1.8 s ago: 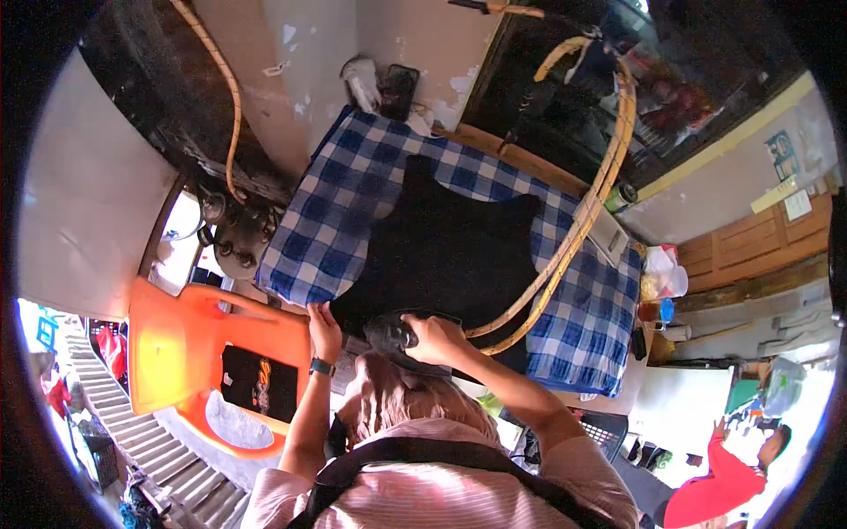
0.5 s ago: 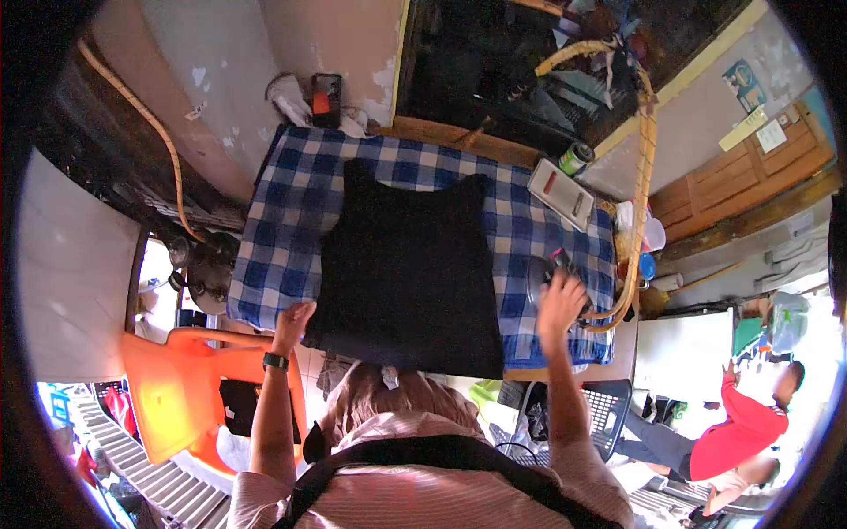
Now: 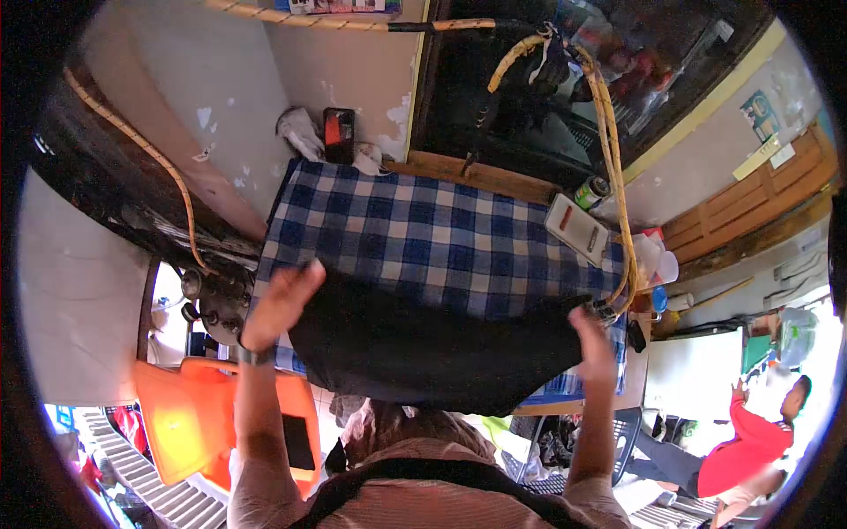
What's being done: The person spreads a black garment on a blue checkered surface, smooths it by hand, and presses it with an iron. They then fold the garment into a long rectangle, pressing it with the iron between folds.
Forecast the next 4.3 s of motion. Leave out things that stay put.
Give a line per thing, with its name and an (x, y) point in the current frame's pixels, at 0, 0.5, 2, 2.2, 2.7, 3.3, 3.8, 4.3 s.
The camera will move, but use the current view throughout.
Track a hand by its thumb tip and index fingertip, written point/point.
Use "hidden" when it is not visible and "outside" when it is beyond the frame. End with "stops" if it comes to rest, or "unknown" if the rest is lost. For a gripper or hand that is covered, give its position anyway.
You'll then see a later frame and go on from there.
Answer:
black sleeveless dress: (430, 354) (438, 245) (438, 304) (435, 310) (435, 310) (450, 301) (445, 303) (404, 293)
steam iron with hose: (593, 309) (593, 309) (593, 309) (593, 309) (593, 309) (584, 329) (575, 291) (524, 315)
left hand: (320, 263)/(320, 280) (376, 114)/(359, 119) (299, 346)/(295, 342) (292, 355)/(283, 335) (272, 355)/(278, 347) (255, 347)/(246, 339) (277, 339)/(275, 331) (307, 283)/(298, 289)
right hand: (571, 325)/(571, 309) (563, 157)/(573, 164) (528, 394)/(526, 398) (568, 395)/(563, 395) (561, 399)/(556, 406) (591, 338)/(599, 310) (576, 289)/(582, 293) (533, 295)/(536, 303)

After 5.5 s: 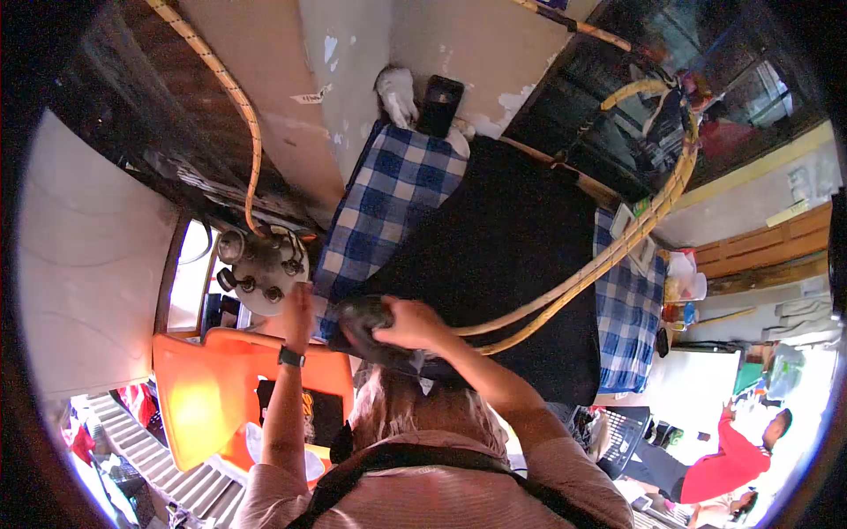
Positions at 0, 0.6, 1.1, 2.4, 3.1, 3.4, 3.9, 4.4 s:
black sleeveless dress: (500, 264) (505, 274) (507, 285) (531, 299) (503, 272) (495, 269) (528, 258) (527, 276)
steam iron with hose: (381, 331) (466, 318) (526, 301) (629, 315) stops
left hand: (309, 285)/(306, 287) (337, 295)/(331, 298) (339, 294)/(331, 300) (344, 307)/(333, 307) (372, 143)/(354, 133) (383, 116)/(370, 114) (419, 164)/(405, 145) (428, 318)/(390, 323)
right hand: (380, 327)/(388, 295) (466, 319)/(471, 305) (538, 298)/(540, 286) (619, 330)/(633, 326) (643, 244)/(643, 241) (626, 224)/(629, 224) (603, 260)/(610, 251) (595, 373)/(596, 364)

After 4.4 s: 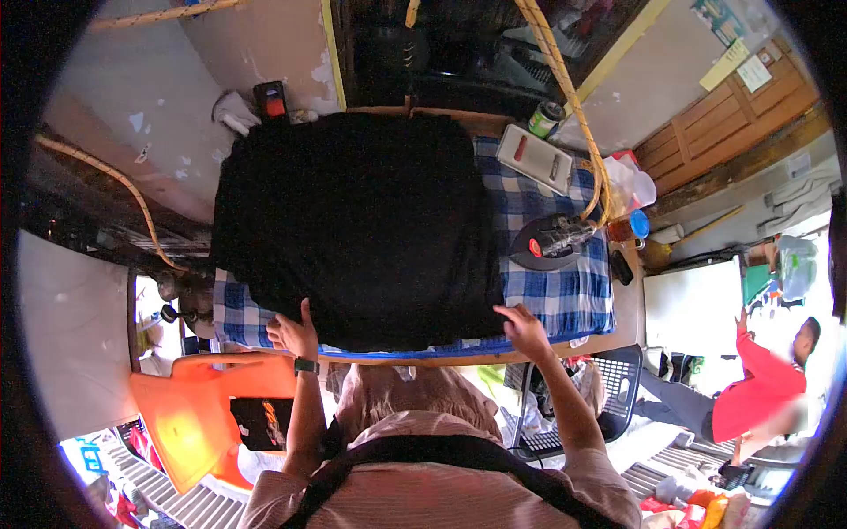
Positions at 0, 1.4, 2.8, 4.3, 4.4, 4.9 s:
black sleeveless dress: (364, 231) (383, 242) (343, 252) (355, 236) (346, 241) (328, 224)
steam iron with hose: (549, 243) (550, 245) (435, 333) (510, 268) (460, 273) (317, 242)
left hand: (300, 300)/(271, 313) (347, 339)/(339, 348) (262, 304)/(271, 301) (233, 304)/(233, 302) (225, 303)/(226, 302) (228, 304)/(217, 299)
right hand: (507, 323)/(505, 312) (554, 260)/(554, 233) (420, 337)/(444, 329) (500, 236)/(518, 260) (448, 249)/(470, 263) (307, 228)/(342, 222)

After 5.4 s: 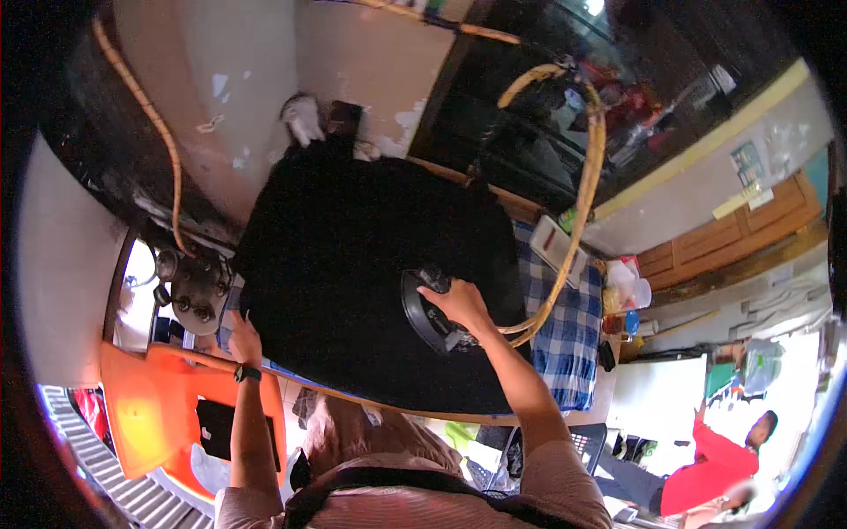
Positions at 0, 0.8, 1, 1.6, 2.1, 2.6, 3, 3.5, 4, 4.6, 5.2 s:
black sleeveless dress: (381, 271) (391, 296) (393, 298) (431, 284) (397, 222) (394, 281) (405, 300) (388, 294) (377, 319) (333, 299) (325, 277)
steam iron with hose: (437, 311) (568, 339) (568, 339) (568, 339) (568, 339) (568, 339) (568, 339) (555, 327) (456, 372) (345, 383) (246, 348)
left hand: (245, 315)/(234, 305) (335, 379)/(338, 352) (356, 353)/(362, 349) (266, 157)/(291, 152) (179, 177)/(195, 164) (244, 326)/(245, 326) (265, 348)/(254, 347) (474, 414)/(481, 387) (268, 343)/(250, 341) (231, 337)/(224, 341) (230, 334)/(228, 337)
right hand: (425, 288)/(448, 292) (426, 369)/(438, 347) (371, 385)/(378, 368) (608, 286)/(617, 271) (626, 280)/(624, 261) (504, 359)/(493, 351) (510, 380)/(498, 371) (555, 318)/(555, 303) (454, 348)/(462, 335) (356, 379)/(363, 354) (255, 355)/(268, 333)

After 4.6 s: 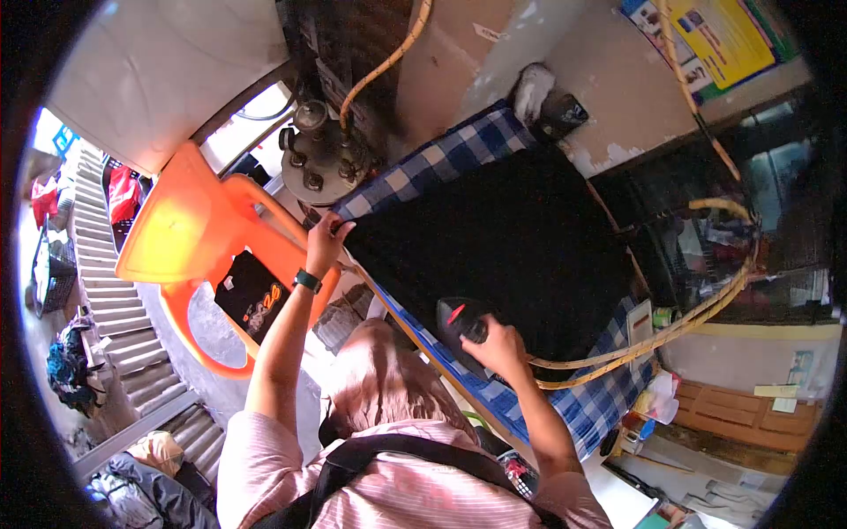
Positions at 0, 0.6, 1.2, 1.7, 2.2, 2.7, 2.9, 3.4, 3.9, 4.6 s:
black sleeveless dress: (496, 258) (499, 235) (515, 240) (523, 227) (519, 237) (524, 264) (528, 277) (533, 282) (524, 343) (530, 322)
steam iron with hose: (470, 339) (394, 249) (558, 319) (496, 240) (395, 240) (561, 334) (599, 381) (613, 409) (613, 409) (612, 386)
left hand: (353, 223)/(340, 221) (352, 219)/(345, 220) (464, 180)/(456, 174) (455, 167)/(449, 161) (353, 151)/(348, 145) (376, 210)/(365, 198) (381, 223)/(363, 207) (361, 196)/(361, 201) (316, 284)/(308, 294) (406, 259)/(392, 247)
right hand: (463, 337)/(480, 319) (385, 258)/(407, 246) (567, 303)/(564, 318) (493, 230)/(502, 253) (374, 243)/(398, 241) (567, 310)/(569, 328) (609, 361)/(605, 379) (574, 360)/(580, 359) (560, 434)/(563, 425) (619, 381)/(623, 376)

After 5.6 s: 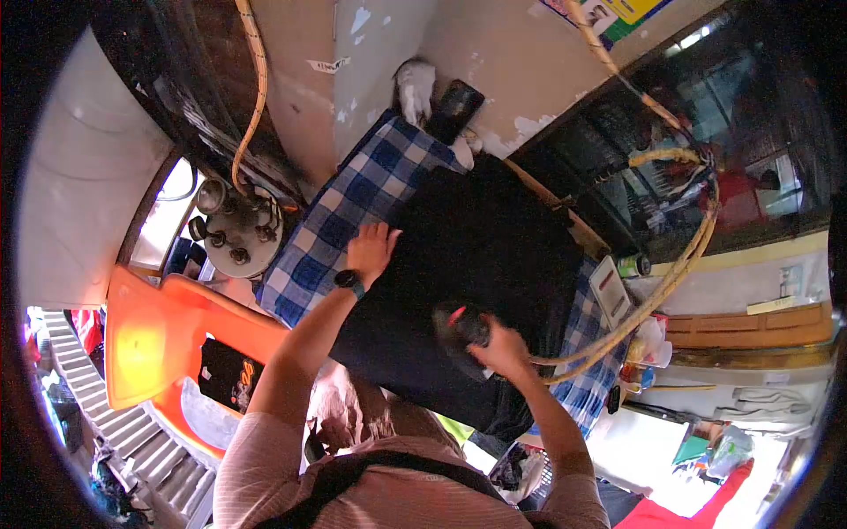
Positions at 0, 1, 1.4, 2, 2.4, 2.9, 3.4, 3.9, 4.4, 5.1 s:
black sleeveless dress: (463, 291) (443, 284) (462, 304) (482, 332) (522, 340) (544, 375) (546, 421) (572, 414) (590, 412) (508, 399)
steam iron with hose: (467, 340) (352, 331) (479, 348) (593, 365) (607, 362) stops
left hand: (394, 229)/(384, 229) (296, 318)/(296, 319) (297, 317)/(294, 323) (323, 373)/(315, 369) (488, 442)/(489, 420) (506, 280)/(526, 291) (543, 252)/(553, 251) (445, 121)/(467, 111) (59, 129)/outside (213, 355)/(216, 332)
right hand: (474, 342)/(487, 312) (352, 335)/(363, 315) (483, 340)/(497, 337) (601, 351)/(603, 360) (525, 409)/(516, 394) outside outside (678, 519)/(691, 513) (735, 503)/(742, 497) (611, 351)/(622, 336)

